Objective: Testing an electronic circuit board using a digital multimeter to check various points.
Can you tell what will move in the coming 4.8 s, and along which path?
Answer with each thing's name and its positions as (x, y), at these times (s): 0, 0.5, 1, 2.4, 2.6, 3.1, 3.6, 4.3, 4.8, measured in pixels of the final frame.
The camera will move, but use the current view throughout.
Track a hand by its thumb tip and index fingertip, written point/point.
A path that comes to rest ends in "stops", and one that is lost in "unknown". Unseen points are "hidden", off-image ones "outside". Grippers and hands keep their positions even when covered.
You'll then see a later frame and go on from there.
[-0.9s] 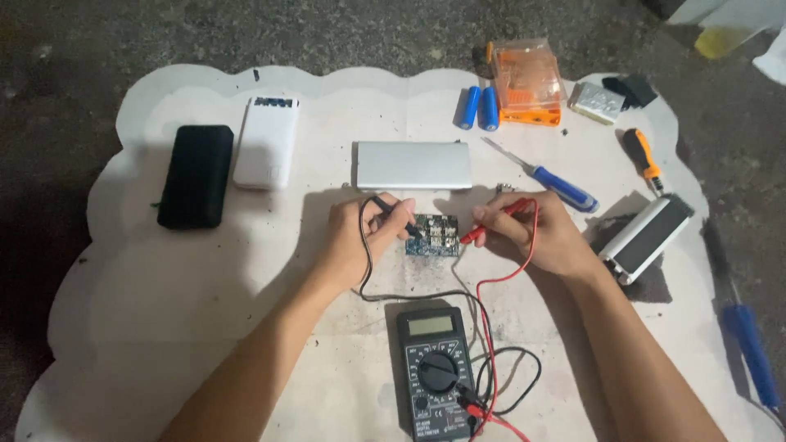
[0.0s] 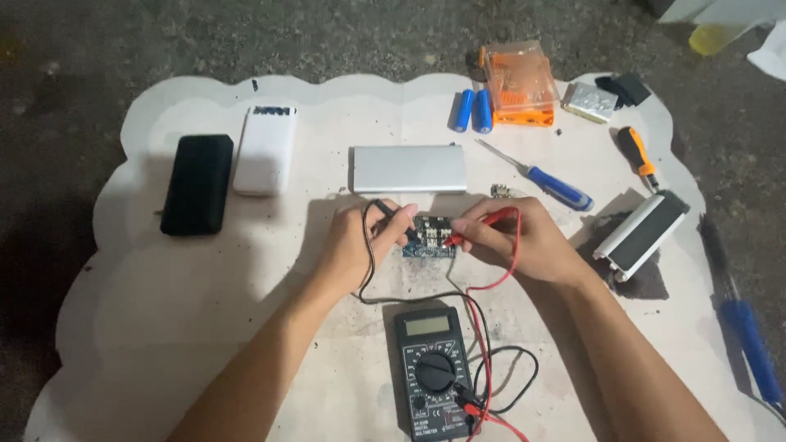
red multimeter probe: (479, 225) (469, 227) (469, 227) (466, 231) (467, 227) (460, 233) stops
left hand: (414, 211)/(409, 234) (410, 210)/(405, 235) (408, 210)/(403, 239) (412, 210)/(403, 238) (415, 211)/(399, 241) (414, 217)/(398, 242) (416, 220)/(395, 250) (405, 211)/(399, 235) (404, 210)/(400, 232)
right hand: (457, 228)/(453, 234) (448, 234)/(445, 238) (445, 230)/(443, 237) (437, 229)/(435, 235) (442, 225)/(440, 236) (434, 233)/(436, 243) (432, 230)/(441, 249) (435, 226)/(439, 243) (429, 232)/(433, 244)

